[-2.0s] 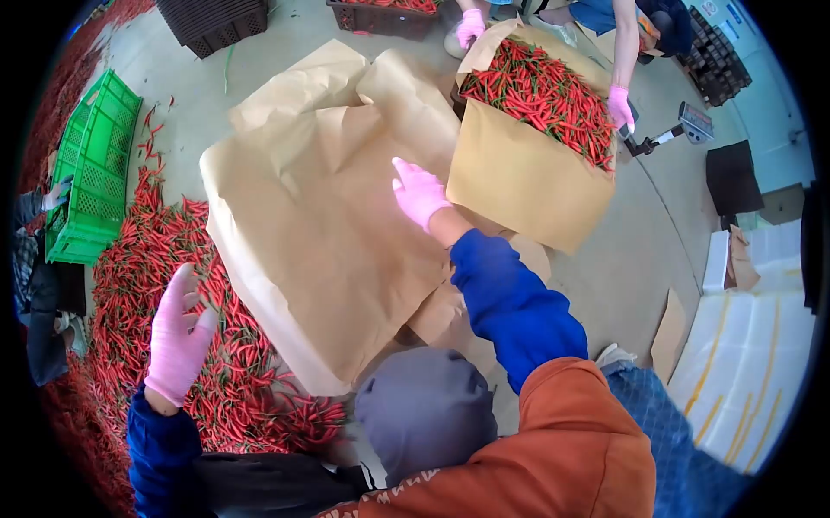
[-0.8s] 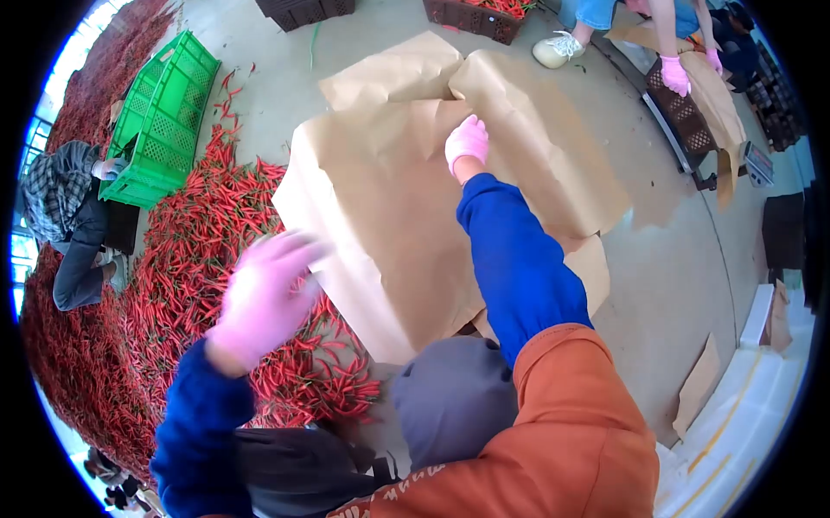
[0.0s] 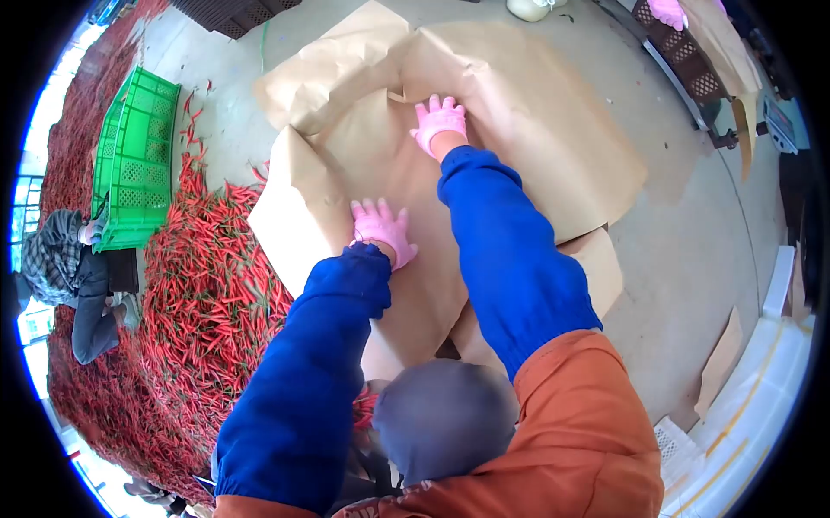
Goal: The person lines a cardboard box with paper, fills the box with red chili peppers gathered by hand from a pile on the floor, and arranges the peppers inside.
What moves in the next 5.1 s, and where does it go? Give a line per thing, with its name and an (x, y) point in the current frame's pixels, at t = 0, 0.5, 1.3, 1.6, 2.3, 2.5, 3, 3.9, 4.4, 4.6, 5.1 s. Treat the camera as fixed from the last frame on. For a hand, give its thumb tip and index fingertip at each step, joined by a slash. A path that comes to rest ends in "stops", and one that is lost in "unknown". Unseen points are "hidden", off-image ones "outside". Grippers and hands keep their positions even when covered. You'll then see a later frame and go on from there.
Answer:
bunch of red chili peppers: hidden hidden hidden hidden (264, 370) (239, 368) (153, 308) (418, 187) stops
left hand: (412, 245)/(399, 209) (412, 247)/(400, 210) (197, 406)/(191, 399) (318, 464)/(333, 474) (223, 397)/(229, 386) (204, 401)/(206, 389) (112, 374)/(116, 341) (203, 305)/(211, 285) (329, 434)/(339, 420) (311, 407)/(310, 385) (222, 418)/(219, 427)
right hand: (417, 125)/(424, 104) (464, 171)/(458, 145) (267, 250)/(254, 210) (286, 391)/(280, 344) (220, 383)/(227, 382) (196, 387)/(201, 385) (112, 354)/(119, 310) (353, 176)/(364, 127) (349, 375)/(359, 372) (340, 347)/(356, 330) (246, 299)/(264, 271)

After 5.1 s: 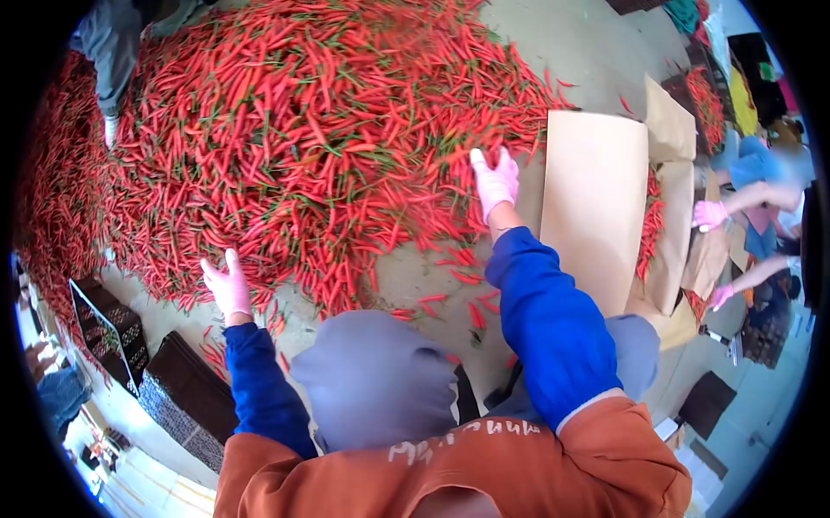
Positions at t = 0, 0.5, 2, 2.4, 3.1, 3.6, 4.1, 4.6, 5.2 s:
bunch of red chili peppers: hidden (343, 202) (727, 219) (676, 243) hidden hidden hidden hidden hidden
left hand: (229, 250)/(201, 259) (249, 215)/(232, 219) (726, 204)/(705, 121) (703, 205)/(691, 163) (628, 146)/(614, 99) (637, 143)/(615, 95) (251, 175)/(214, 163) (229, 122)/(202, 116) (237, 137)/(227, 123)
right hand: (473, 151)/(505, 148) (423, 120)/(430, 122) (766, 248)/(749, 204) (682, 262)/(673, 249) (635, 171)/(643, 152) (642, 177)/(663, 172) (630, 118)/(628, 97) (431, 79)/(429, 93) (356, 118)/(358, 126)

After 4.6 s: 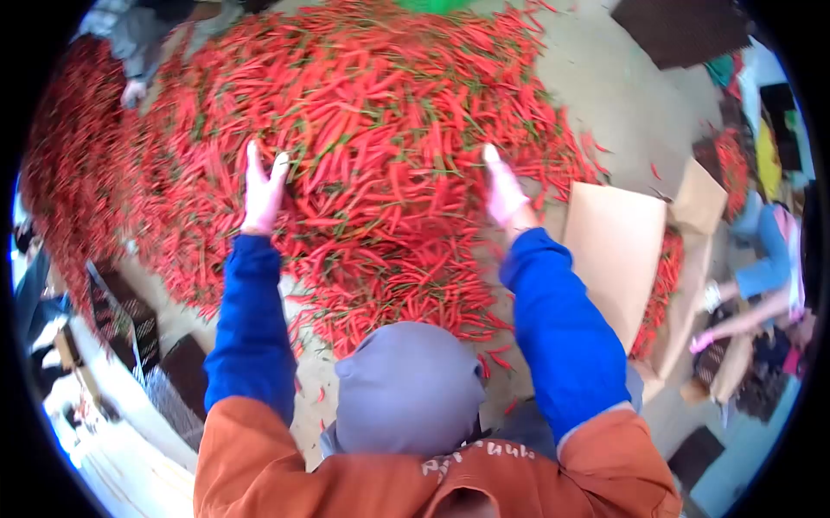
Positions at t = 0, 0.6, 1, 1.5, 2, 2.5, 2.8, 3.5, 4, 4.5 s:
bunch of red chili peppers: hidden (348, 189) (354, 204) (350, 207) (385, 223) (725, 329) (725, 353) (678, 314) hidden hidden
left hand: (282, 158)/(252, 142) (287, 172)/(276, 152) (312, 192)/(306, 171) (320, 215)/(323, 214) (335, 258)/(318, 219) (688, 352)/(692, 275) (719, 346)/(732, 316) (683, 255)/(695, 234) (661, 287)/(672, 267) (680, 290)/(686, 274)
right hand: (487, 147)/(480, 155) (413, 183)/(409, 181) (399, 201)/(393, 194) (391, 197)/(376, 192) (430, 227)/(405, 182) (744, 367)/(745, 317) (723, 375)/(722, 352) (674, 350)/(678, 340) (637, 384)/(639, 369) (678, 294)/(673, 293)

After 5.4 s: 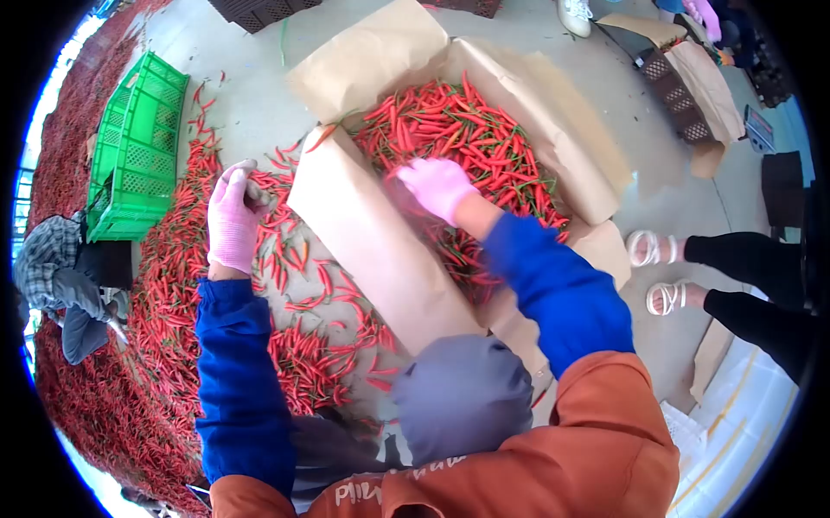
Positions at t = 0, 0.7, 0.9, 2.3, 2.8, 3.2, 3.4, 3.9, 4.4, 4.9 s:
left hand: (239, 170)/(252, 163) (282, 149)/(298, 145) (256, 162)/(273, 157) (250, 224)/(264, 219) (215, 268)/(225, 255) (78, 196)/(90, 197) (132, 147)/(122, 123) (424, 179)/(418, 138) (403, 154)/(404, 147) (211, 378)/(203, 379)
right hand: (413, 184)/(409, 178) (418, 153)/(413, 126) (369, 157)/(385, 122) (532, 238)/(531, 219) (529, 246)/(528, 212) (509, 265)/(511, 225) (496, 238)/(492, 202) (485, 153)/(480, 131) (543, 249)/(542, 211) (278, 266)/(275, 218)

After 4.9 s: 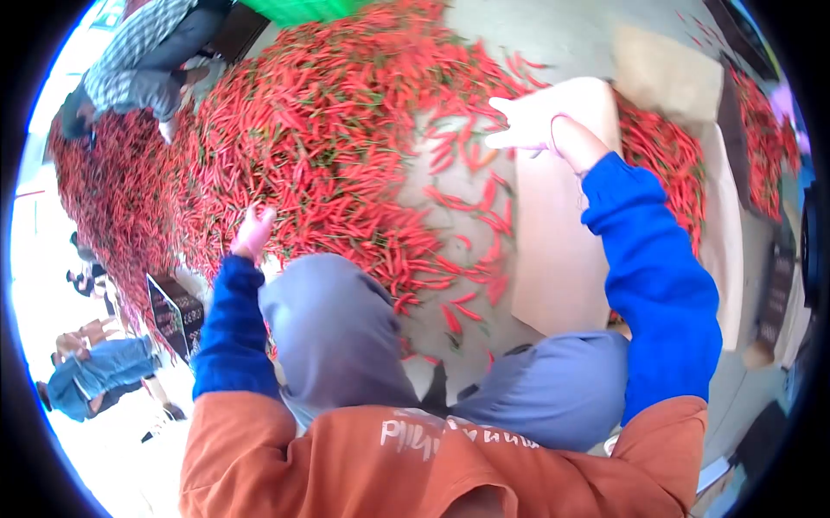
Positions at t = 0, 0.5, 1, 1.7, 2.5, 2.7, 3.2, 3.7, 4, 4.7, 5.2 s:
bunch of red chili peppers: hidden (315, 125) (314, 129) (305, 152) (321, 41) (638, 109) (672, 224) hidden hidden hidden hidden
left hand: (271, 211)/(256, 208) (259, 98)/(247, 91) (284, 107)/(271, 90) (284, 127)/(290, 110) (243, 47)/(271, 18) (585, 32)/outside (655, 141)/(676, 131) (648, 260)/(656, 216) (671, 256)/(689, 232) (630, 234)/(643, 202) (647, 151)/(662, 138)
right hand: (485, 146)/(493, 102) (390, 90)/(414, 103) (347, 104)/(352, 116) (337, 136)/(335, 137) (353, 14)/(343, 20) (729, 165)/(685, 108) (687, 285)/(688, 277) (711, 250)/(712, 239) (685, 280)/(690, 279) (678, 244)/(694, 219) (689, 306)/(698, 290)

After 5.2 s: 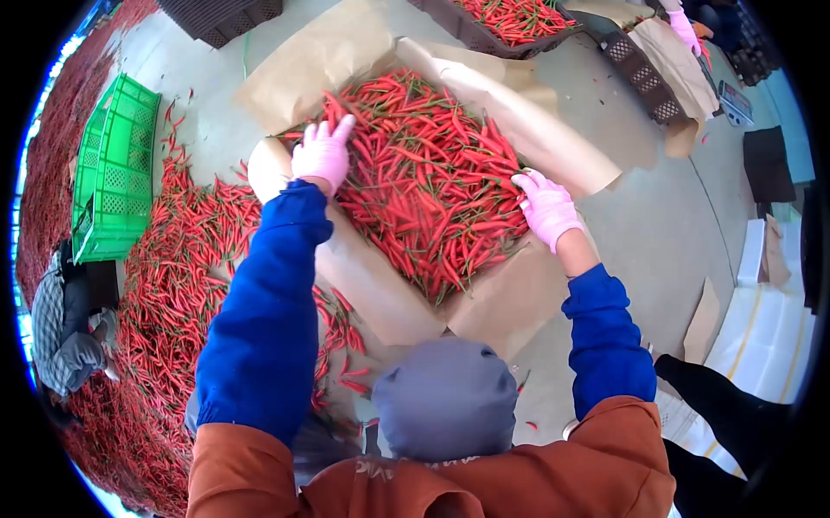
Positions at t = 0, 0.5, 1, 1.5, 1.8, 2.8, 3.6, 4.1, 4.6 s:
left hand: (340, 147)/(347, 119) (370, 193)/(373, 176) (364, 155)/(365, 126) (443, 269)/(434, 238) (453, 304)/(454, 280) (333, 166)/(332, 139) (348, 178)/(352, 162) (406, 183)/(412, 172) (343, 162)/(343, 160)
right hand: (524, 203)/(518, 181) (386, 98)/(390, 77) (532, 199)/(532, 185) (458, 236)/(439, 205) (467, 276)/(452, 260) (433, 182)/(443, 143) (404, 116)/(410, 116) (425, 180)/(418, 171) (459, 258)/(474, 224)

